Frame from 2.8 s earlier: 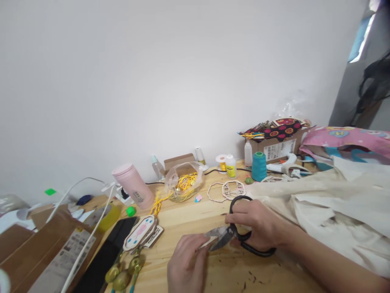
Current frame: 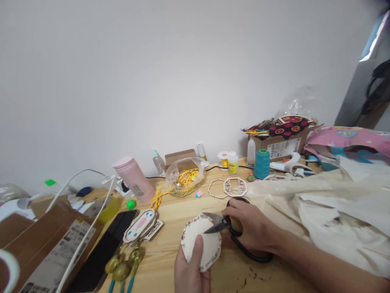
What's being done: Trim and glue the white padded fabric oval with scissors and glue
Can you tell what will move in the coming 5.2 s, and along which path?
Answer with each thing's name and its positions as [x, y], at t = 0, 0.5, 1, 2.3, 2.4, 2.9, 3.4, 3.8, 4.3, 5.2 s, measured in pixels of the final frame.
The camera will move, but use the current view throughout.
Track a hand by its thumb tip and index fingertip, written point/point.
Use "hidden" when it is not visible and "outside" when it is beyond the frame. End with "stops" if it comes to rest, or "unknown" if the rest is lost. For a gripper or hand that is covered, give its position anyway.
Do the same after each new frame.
white padded fabric oval: [201, 243] [201, 247] [201, 244] [199, 243] [199, 243] [195, 244] [196, 243] [195, 246] [196, 245] [199, 234]
black-handled scissors: [231, 224] [239, 211] [233, 215] [231, 225] [232, 224] [231, 213] [231, 223] [232, 215] [231, 221] [233, 225]
left hand: [201, 234]/[191, 223] [199, 237]/[188, 228] [199, 235]/[188, 227] [196, 234]/[188, 228] [198, 233]/[188, 226] [193, 237]/[184, 231] [194, 234]/[184, 227] [193, 238]/[183, 232] [194, 235]/[184, 228] [200, 229]/[188, 219]
right hand: [234, 234]/[226, 223] [231, 215]/[232, 205] [230, 224]/[230, 213] [229, 235]/[227, 223] [228, 234]/[227, 224] [229, 219]/[228, 207] [229, 232]/[226, 222] [229, 219]/[230, 207] [228, 230]/[227, 218] [223, 237]/[226, 225]

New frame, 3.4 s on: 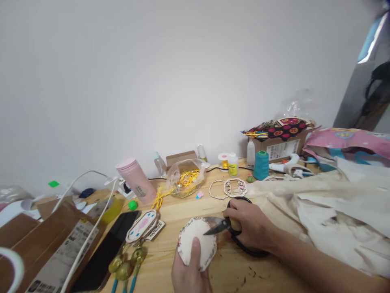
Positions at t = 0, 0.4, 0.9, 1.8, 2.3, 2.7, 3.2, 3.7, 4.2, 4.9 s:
white padded fabric oval: [197, 243] [196, 246] [197, 245] [200, 235] [202, 236] [203, 238] [196, 237] [193, 238] [191, 243] [215, 233]
black-handled scissors: [231, 224] [232, 215] [231, 222] [233, 226] [231, 226] [241, 211] [229, 225] [230, 225] [234, 212] [235, 214]
left hand: [195, 234]/[186, 228] [194, 238]/[185, 233] [195, 235]/[185, 228] [201, 229]/[190, 219] [202, 230]/[197, 225] [205, 231]/[194, 225] [198, 233]/[185, 223] [195, 233]/[180, 230] [192, 239]/[177, 234] [221, 232]/[214, 225]
right hand: [229, 233]/[226, 223] [230, 220]/[231, 208] [228, 230]/[227, 219] [224, 237]/[226, 226] [223, 235]/[235, 235] [226, 214]/[232, 216] [228, 240]/[224, 219] [224, 232]/[225, 219] [229, 210]/[231, 204] [221, 223]/[224, 214]

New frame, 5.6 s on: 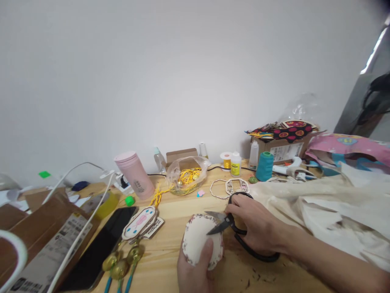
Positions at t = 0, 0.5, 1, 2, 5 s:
white padded fabric oval: [202, 241] [204, 247] [207, 255] [211, 254] hidden
black-handled scissors: [234, 222] [240, 220] [244, 211] [237, 224] [243, 208]
left hand: [208, 237]/[193, 226] [211, 241]/[193, 229] [216, 245]/[196, 234] [218, 250]/[202, 231] unknown
right hand: [238, 233]/[228, 219] [238, 231]/[235, 216] [238, 220]/[239, 207] [237, 231]/[232, 218] [235, 216]/[232, 204]

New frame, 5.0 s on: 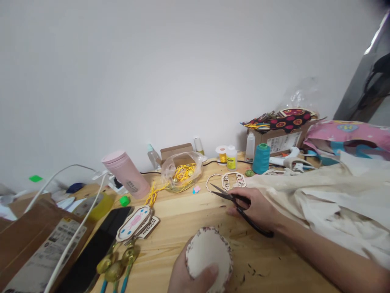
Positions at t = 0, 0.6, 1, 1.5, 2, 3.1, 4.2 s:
white padded fabric oval: hidden [212, 233] [199, 238] [198, 238] [198, 239] [192, 253] [192, 248]
black-handled scissors: [238, 204] [240, 210] [236, 211] [233, 218] [233, 218] [232, 223] [230, 222]
right hand: [229, 213]/[227, 201] [227, 223]/[222, 210] [233, 225]/[229, 206] [233, 224]/[230, 215] [233, 228]/[230, 218] [231, 232]/[227, 218] [228, 235]/[228, 222]

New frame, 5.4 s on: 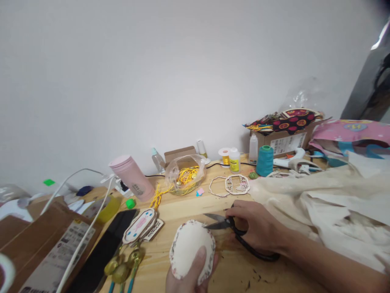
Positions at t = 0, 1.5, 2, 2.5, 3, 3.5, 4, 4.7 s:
white padded fabric oval: [193, 251] [190, 244] [188, 245] [187, 245] [186, 245] [188, 245] [187, 249] [205, 251]
black-handled scissors: [234, 225] [242, 212] [238, 222] [229, 228] [230, 225] [230, 227] [229, 228] [232, 221]
left hand: [205, 247]/[188, 231] [196, 238]/[183, 224] [193, 238]/[178, 224] [192, 237]/[177, 224] [192, 239]/[177, 227] [192, 239]/[177, 226] [193, 240]/[179, 228] [209, 245]/[202, 235]
right hand: [229, 236]/[226, 222] [231, 221]/[233, 216] [231, 237]/[227, 220] [226, 241]/[225, 225] [228, 231]/[227, 218] [228, 234]/[226, 225] [226, 238]/[224, 224] [229, 231]/[225, 217]

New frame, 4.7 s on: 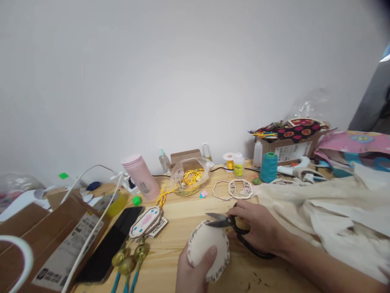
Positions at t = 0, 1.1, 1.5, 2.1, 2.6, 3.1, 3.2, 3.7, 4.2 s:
white padded fabric oval: [208, 250] [219, 233] [197, 238] [201, 241] [201, 241] [199, 242] [200, 257] [195, 246] [194, 248]
black-handled scissors: [235, 224] [244, 215] [235, 224] [239, 225] [239, 225] [240, 219] [245, 209] [235, 229] [236, 229]
left hand: [213, 244]/[206, 235] [228, 230]/[208, 214] [206, 236]/[186, 220] [209, 238]/[190, 222] [210, 239]/[190, 221] [211, 242]/[195, 228] [211, 249]/[197, 235] [205, 244]/[185, 227] [204, 245]/[185, 227]
right hand: [232, 233]/[228, 219] [231, 222]/[228, 211] [233, 232]/[231, 221] [235, 229]/[233, 223] [238, 229]/[233, 224] [245, 216]/[238, 212] [242, 212]/[238, 205] [234, 232]/[232, 228] [237, 232]/[232, 227]

